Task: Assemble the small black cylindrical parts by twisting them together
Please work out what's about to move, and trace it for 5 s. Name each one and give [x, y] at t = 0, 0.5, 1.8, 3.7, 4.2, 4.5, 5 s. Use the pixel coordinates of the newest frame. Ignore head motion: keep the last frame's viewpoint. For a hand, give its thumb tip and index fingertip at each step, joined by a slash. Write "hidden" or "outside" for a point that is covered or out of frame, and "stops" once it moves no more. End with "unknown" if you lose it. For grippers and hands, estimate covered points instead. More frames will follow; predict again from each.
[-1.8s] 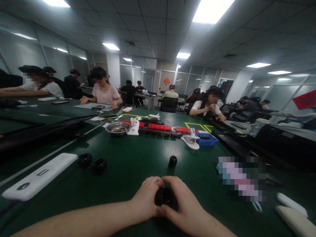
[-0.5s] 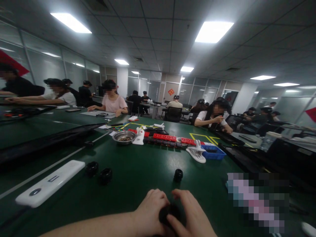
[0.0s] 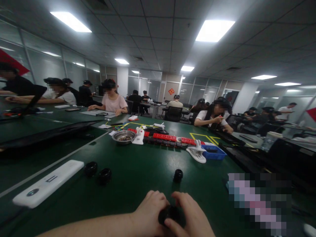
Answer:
left hand: outside/[169, 213] [170, 233]/[167, 214] [170, 230]/[168, 213] [171, 229]/[168, 214] [170, 230]/[167, 215] [171, 231]/[165, 216] [172, 233]/[168, 215]
right hand: [174, 221]/[170, 199] [173, 225]/[167, 208] [175, 219]/[170, 196] [174, 221]/[169, 196] unknown

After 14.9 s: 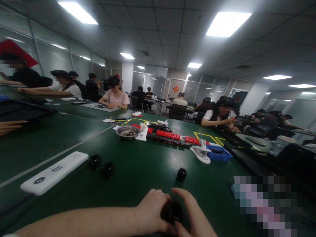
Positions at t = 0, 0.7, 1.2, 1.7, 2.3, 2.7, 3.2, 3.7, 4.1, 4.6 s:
right hand: [180, 222]/[172, 193] [176, 216]/[172, 195] stops

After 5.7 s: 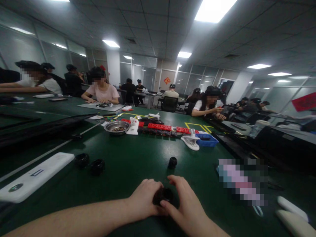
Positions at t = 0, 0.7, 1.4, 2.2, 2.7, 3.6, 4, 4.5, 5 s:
left hand: [167, 214]/[162, 196] [164, 210]/[164, 195] [165, 209]/[163, 197] [163, 208]/[163, 196] [165, 209]/[164, 196] [163, 209]/[164, 198] [164, 210]/[164, 196] stops
right hand: [169, 204]/[166, 181] [167, 207]/[161, 184] [164, 208]/[164, 181] [166, 208]/[161, 186] [167, 208]/[162, 188] [164, 207]/[159, 189] [162, 205]/[162, 185] stops

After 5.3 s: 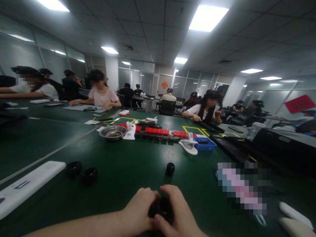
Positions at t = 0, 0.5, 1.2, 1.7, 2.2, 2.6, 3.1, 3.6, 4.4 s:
right hand: [164, 218]/[159, 191] [163, 217]/[159, 191] [168, 221]/[158, 197] [168, 222]/[160, 199] [165, 223]/[158, 195] [164, 219]/[158, 197] [163, 221]/[157, 199] [165, 221]/[156, 194] [161, 215]/[161, 190]

